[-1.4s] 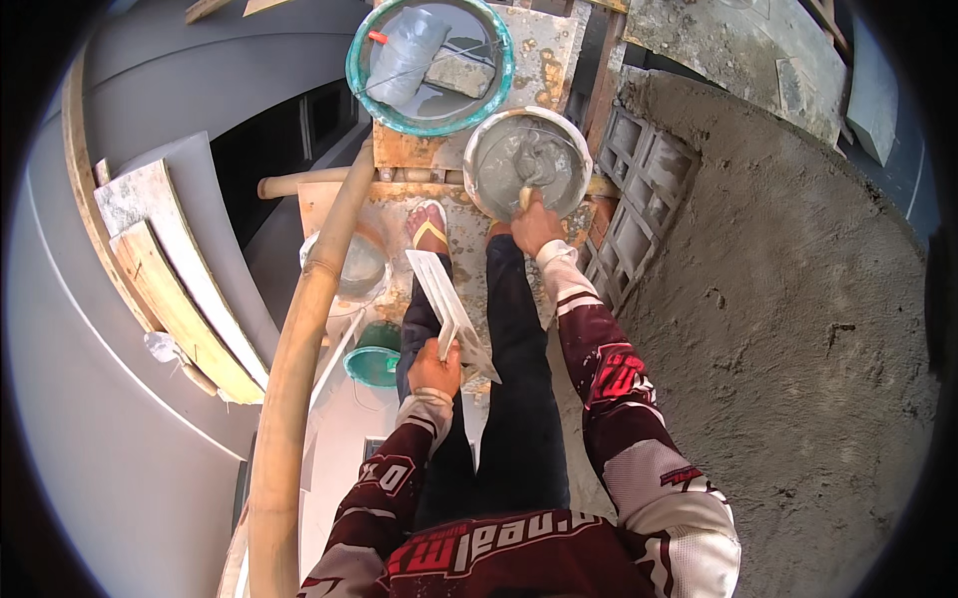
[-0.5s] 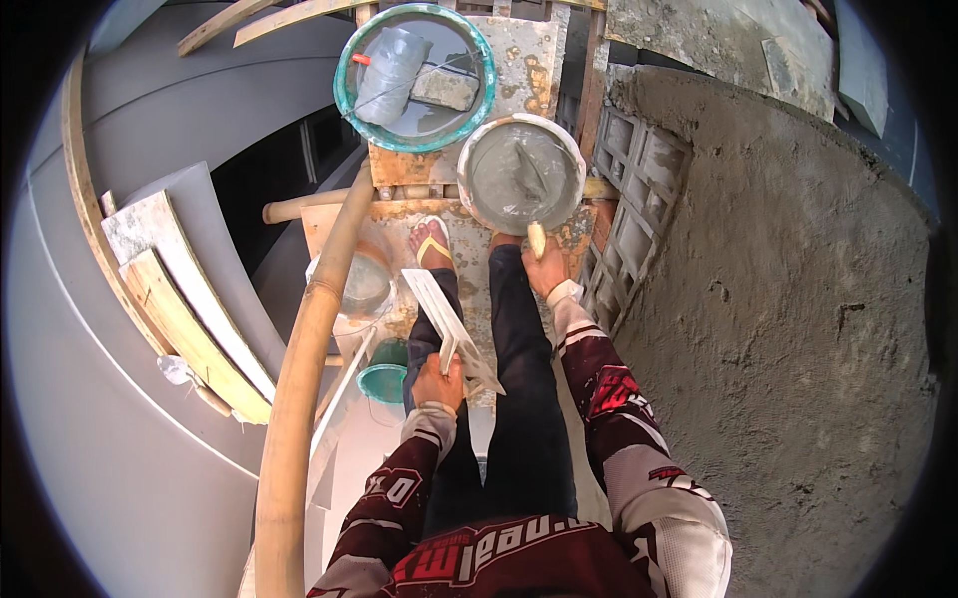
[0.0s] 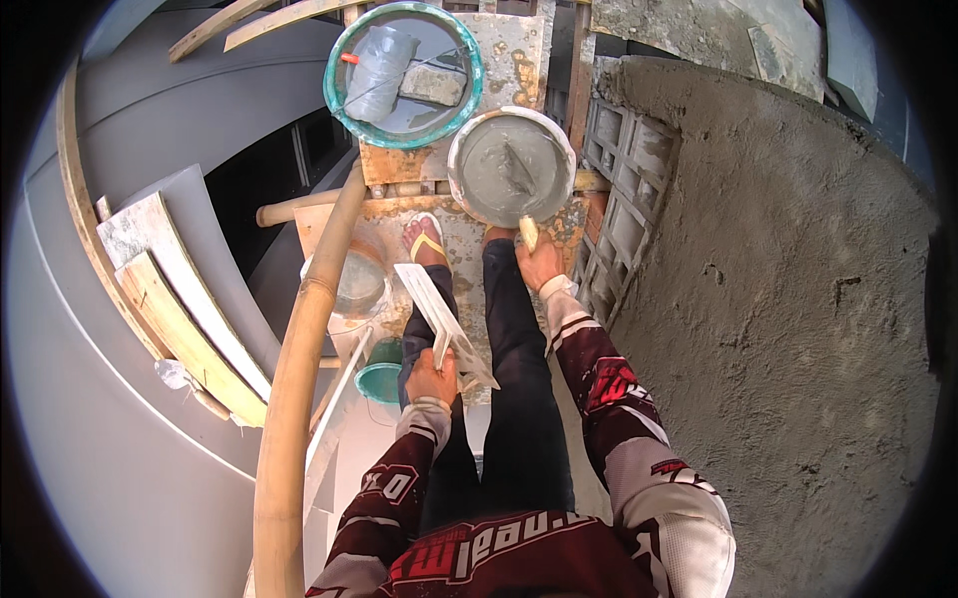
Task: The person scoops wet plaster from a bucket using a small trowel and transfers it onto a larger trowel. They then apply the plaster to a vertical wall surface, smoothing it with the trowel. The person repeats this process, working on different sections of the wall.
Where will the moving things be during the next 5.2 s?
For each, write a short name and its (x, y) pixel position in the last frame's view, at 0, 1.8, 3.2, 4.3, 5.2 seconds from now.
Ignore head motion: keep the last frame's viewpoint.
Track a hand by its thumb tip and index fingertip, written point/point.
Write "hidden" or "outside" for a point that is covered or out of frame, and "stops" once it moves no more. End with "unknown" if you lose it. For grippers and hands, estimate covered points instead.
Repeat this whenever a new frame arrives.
small trowel with wooden handle: (525, 214) (533, 221) (562, 198) (498, 184) (550, 216)
right hand: (524, 249)/(540, 243) (536, 216)/(531, 230) (566, 216)/(578, 206) (514, 184)/(500, 187) (551, 214)/(544, 220)

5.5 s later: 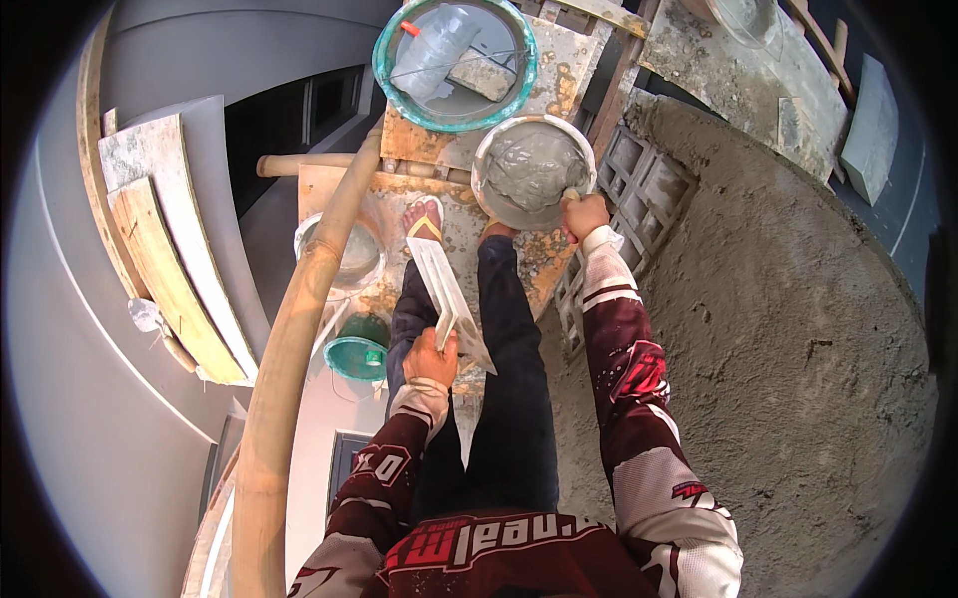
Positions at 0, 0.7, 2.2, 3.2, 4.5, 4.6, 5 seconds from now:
small trowel with wooden handle: (569, 196) (506, 166) (527, 160) (536, 154) (548, 156) (546, 157) (538, 194)
right hand: (564, 203)/(568, 217) (502, 190)/(510, 178) (520, 177)/(530, 168) (541, 181)/(546, 163) (545, 173)/(554, 159) (544, 174)/(551, 161) (532, 218)/(540, 201)

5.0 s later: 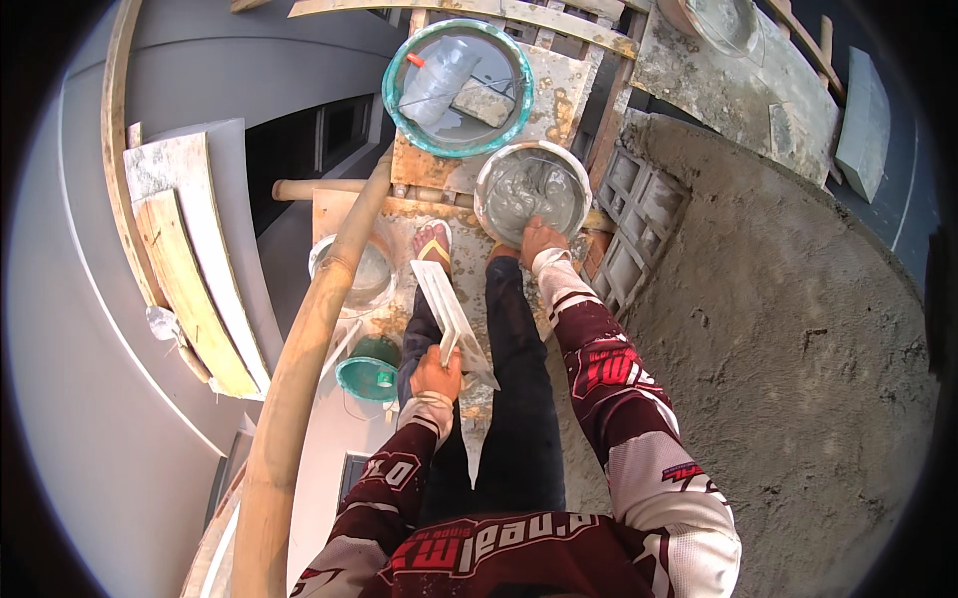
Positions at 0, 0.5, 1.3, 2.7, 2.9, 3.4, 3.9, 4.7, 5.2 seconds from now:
small trowel with wooden handle: (537, 215) (546, 183) (553, 204) (550, 212) (552, 213) (532, 226) (565, 239) (551, 246) (552, 251)
large white plastering trowel: (452, 323) (450, 324) (452, 325) (452, 324) (449, 326) (448, 324) (446, 324) (444, 324) (468, 260)
left hand: (457, 350)/(442, 356) (454, 351)/(441, 357) (457, 353)/(445, 358) (458, 352)/(444, 358) (456, 352)/(444, 359) (453, 351)/(441, 357) (450, 350)/(439, 358) (445, 349)/(437, 354) (465, 282)/(460, 283)
right hand: (532, 239)/(539, 223) (543, 209)/(557, 183) (550, 215)/(548, 223) (551, 212)/(551, 216) (558, 216)/(555, 218) (517, 262)/(539, 230) (565, 278)/(578, 253) (545, 276)/(556, 266) (552, 280)/(548, 280)

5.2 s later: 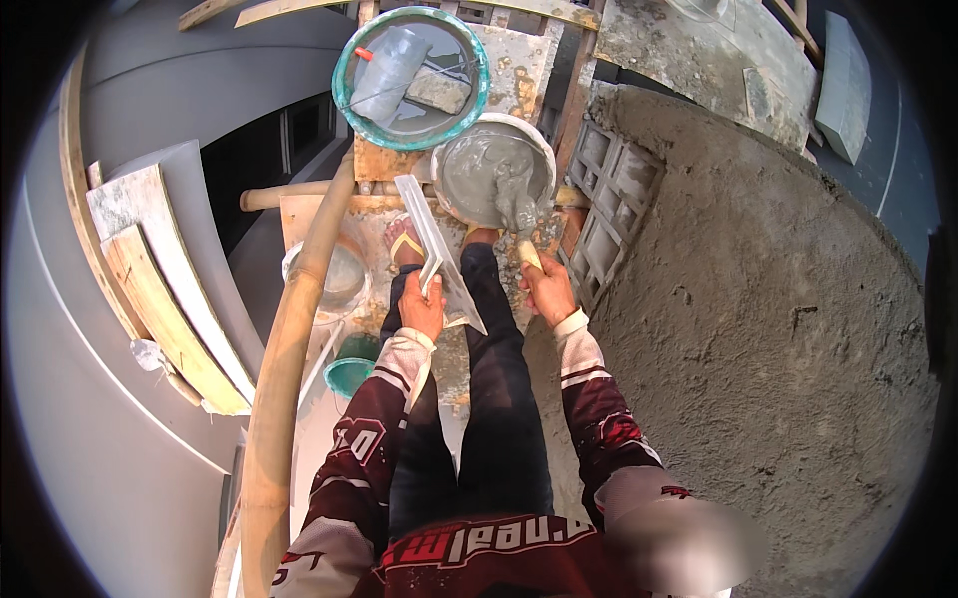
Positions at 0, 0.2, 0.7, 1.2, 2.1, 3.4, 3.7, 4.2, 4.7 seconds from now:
small trowel with wooden handle: (524, 235) (527, 237) (530, 248) (543, 263) (536, 252) (533, 298) (527, 269) (522, 237) (541, 213)
large white plastering trowel: (439, 253) (476, 212) (513, 190) (513, 180) (510, 183) (481, 184) (472, 202) (457, 213) (422, 293)
left hand: (437, 276)/(433, 277) (470, 242)/(457, 240) (501, 219)/(476, 215) (496, 203)/(483, 194) (487, 208)/(466, 198) (466, 194)/(459, 194) (453, 210)/(448, 216) (433, 215)/(451, 229) (401, 300)/(420, 310)
right hand: (526, 266)/(523, 265) (526, 267)/(524, 253) (536, 273)/(530, 251) (550, 294)/(544, 268) (551, 269)/(539, 256) (568, 312)/(544, 316) (564, 286)/(536, 288) (529, 266)/(539, 247) (542, 245)/(547, 217)

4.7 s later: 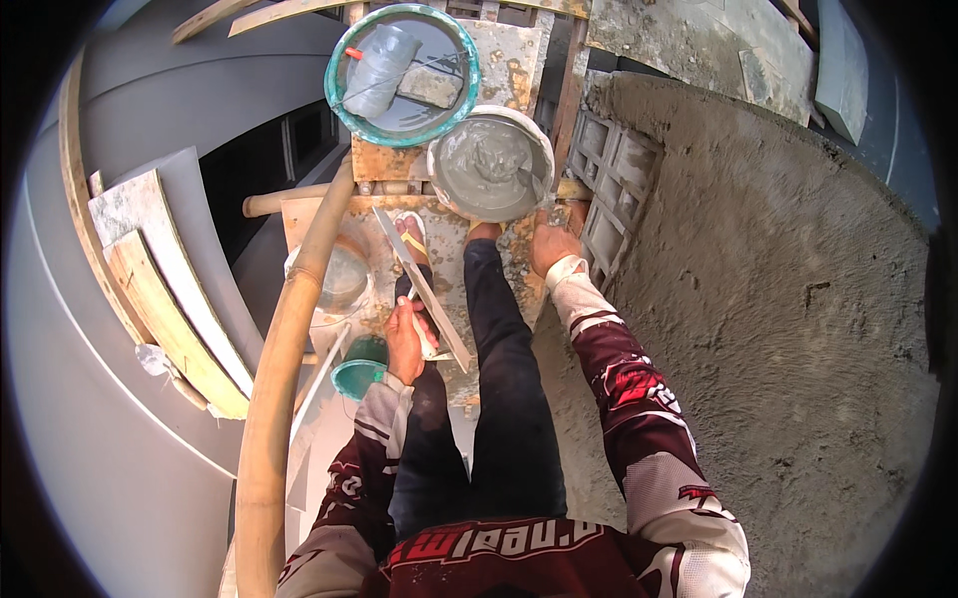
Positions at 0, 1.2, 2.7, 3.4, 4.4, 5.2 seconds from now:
small trowel with wooden handle: (539, 205) (525, 187) hidden hidden (522, 192) (497, 191)
large white plastering trowel: (422, 290) (415, 339) (429, 341) (420, 334) (422, 339) (428, 333)
large teal water bucket: (401, 75) (401, 75) (380, 51) (378, 35) stops
left hand: (401, 298)/(421, 307) (400, 353)/(418, 360) (422, 361)/(436, 365) (417, 357)/(431, 362) (410, 354)/(427, 361) (417, 348)/(433, 356)
right hand: (542, 237)/(545, 209) (527, 208)/(532, 197) (359, 17)/(359, 19) (359, 6)/(355, 15) (527, 221)/(531, 192) (502, 207)/(511, 199)

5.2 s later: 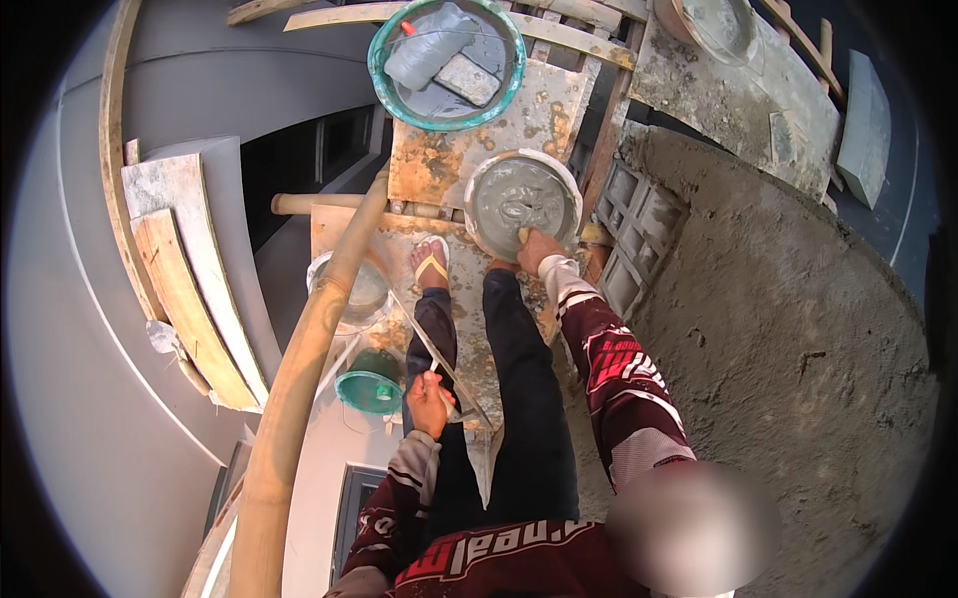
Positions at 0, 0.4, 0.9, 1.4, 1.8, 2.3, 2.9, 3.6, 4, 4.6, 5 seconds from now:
small trowel with wooden handle: (522, 232) (522, 249) (522, 232) (535, 243) (538, 220) (546, 203) (529, 251) (558, 244) (512, 252) (557, 249) (544, 233)
right hand: (525, 248)/(535, 241) (525, 277)/(535, 255) (528, 255)/(537, 231) (542, 268)/(546, 243) (534, 237)/(543, 224) (543, 226)/(554, 210) (532, 245)/(525, 261) (558, 248)/(565, 267) (527, 248)/(517, 252) (567, 257)/(568, 252) (542, 254)/(554, 245)

